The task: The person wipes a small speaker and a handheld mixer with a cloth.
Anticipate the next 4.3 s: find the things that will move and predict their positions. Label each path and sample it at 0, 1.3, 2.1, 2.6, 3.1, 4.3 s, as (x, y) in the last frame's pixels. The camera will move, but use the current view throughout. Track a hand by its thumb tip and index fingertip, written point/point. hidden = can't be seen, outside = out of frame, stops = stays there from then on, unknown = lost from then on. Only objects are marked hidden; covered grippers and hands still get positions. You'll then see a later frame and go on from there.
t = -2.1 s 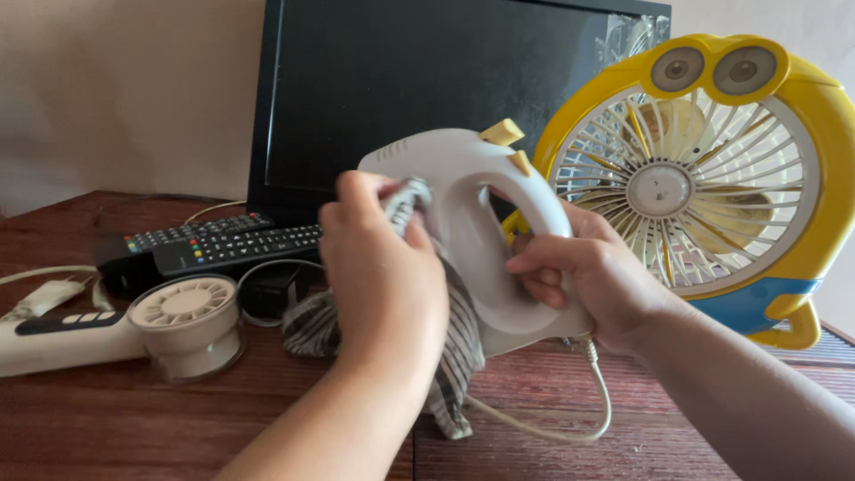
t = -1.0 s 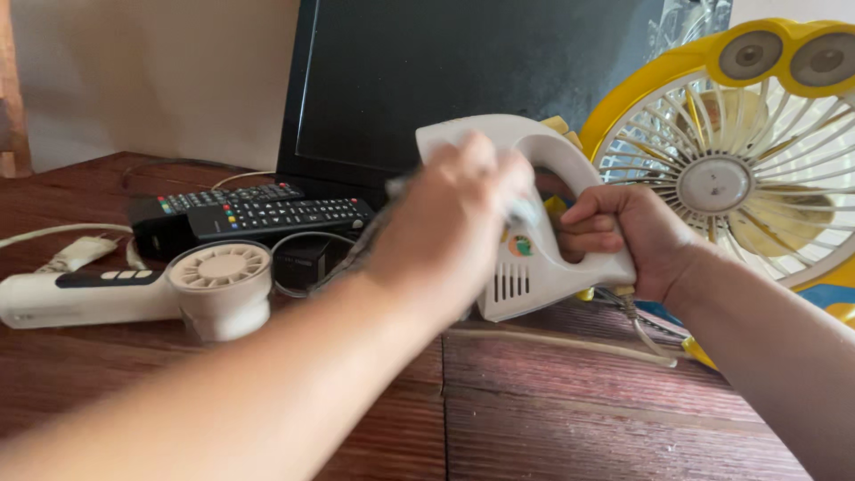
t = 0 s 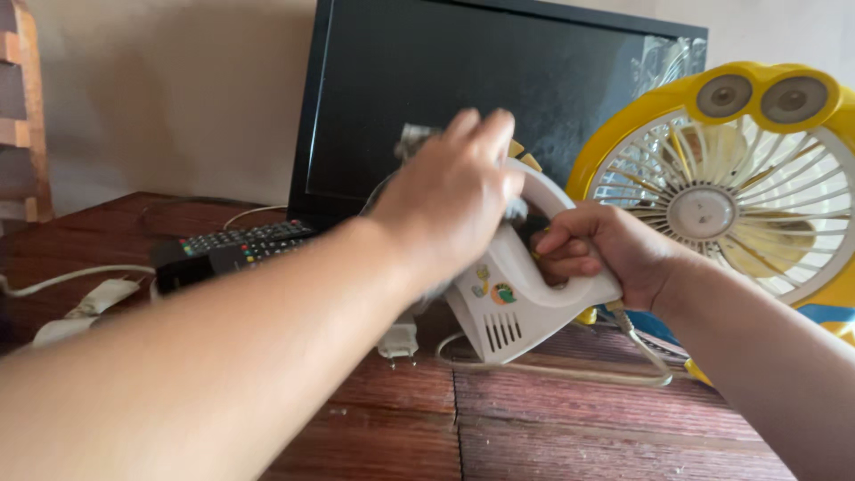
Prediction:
white handheld mixer: (508, 257) (509, 277) (497, 255) (509, 264) (509, 253) (523, 251)
grey striped cloth: (434, 227) (382, 231) (442, 253) (474, 266) (421, 213) (447, 246)
left hand: (498, 193)/(499, 195) (521, 164)/(516, 148) (488, 156)/(496, 144) (492, 127)/(492, 130) (481, 137)/(485, 133) (421, 137)/(411, 148)
right hand: (550, 239)/(585, 236) (586, 152)/(512, 229) (616, 142)/(507, 207) (615, 152)/(508, 208) (600, 164)/(519, 206) (590, 176)/(527, 204)

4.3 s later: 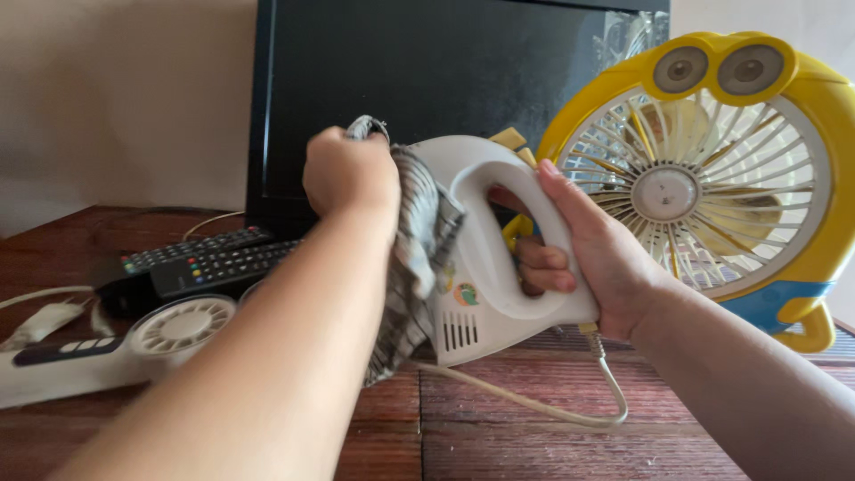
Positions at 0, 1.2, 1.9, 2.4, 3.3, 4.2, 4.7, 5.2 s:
white handheld mixer: (486, 249) (482, 241) (480, 243) (471, 253) (450, 238) (481, 246) (483, 232) (495, 240)
grey striped cloth: (414, 247) (416, 336) (445, 309) (390, 290) (325, 338) (341, 229) (517, 294) (479, 294)
left hand: (376, 136)/(368, 149) (423, 224)/(392, 210) (443, 189)/(403, 168) (448, 205)/(446, 204) (502, 264)/(479, 256) (472, 196)/(473, 184) (497, 183)/(490, 192) (478, 186)/(469, 183)
right hand: (547, 167)/(488, 199) (539, 165)/(487, 203) (536, 160)/(483, 202) (504, 155)/(472, 202) (503, 158)/(458, 202) (531, 165)/(489, 207) (552, 170)/(503, 194) (548, 173)/(496, 193)

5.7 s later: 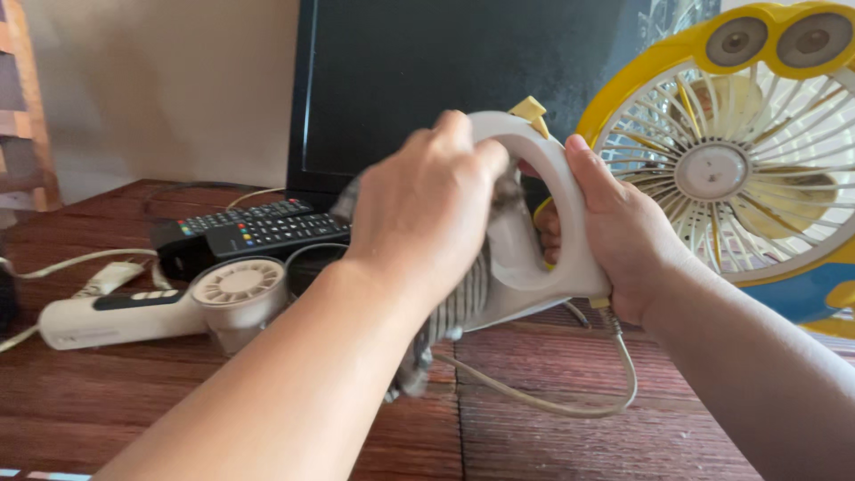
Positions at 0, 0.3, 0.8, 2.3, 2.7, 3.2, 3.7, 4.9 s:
white handheld mixer: (508, 224) (509, 209) (525, 216) (510, 217) (528, 219) (532, 223) (525, 225) (533, 200)
grey striped cloth: (454, 294) (418, 289) (355, 256) (456, 240) (383, 219) (447, 213) (403, 203) (367, 296)
left hand: (494, 197)/(502, 192) (491, 241)/(495, 235) (485, 226)/(479, 222) (455, 131)/(443, 112) (515, 158)/(506, 140) (520, 134)/(491, 107) (540, 179)/(539, 175) (521, 219)/(521, 200)
right hand: (579, 142)/(529, 187) (586, 141)/(524, 170) (598, 148)/(532, 176) (591, 143)/(524, 171) (605, 148)/(543, 175) (607, 145)/(537, 172) (601, 142)/(542, 179) (591, 154)/(546, 180)

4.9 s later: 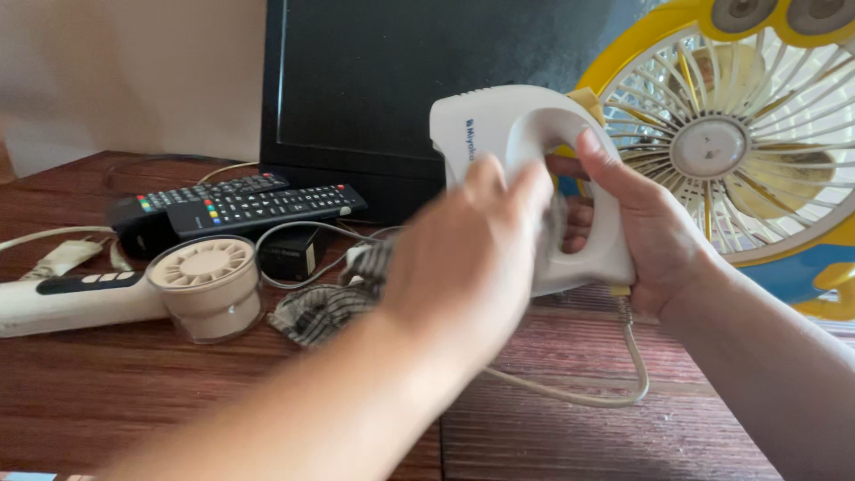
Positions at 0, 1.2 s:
grey striped cloth: (354, 294) (473, 198)
left hand: (519, 212)/(520, 191) (448, 103)/(430, 106)
right hand: (595, 141)/(546, 168) (590, 201)/(557, 169)

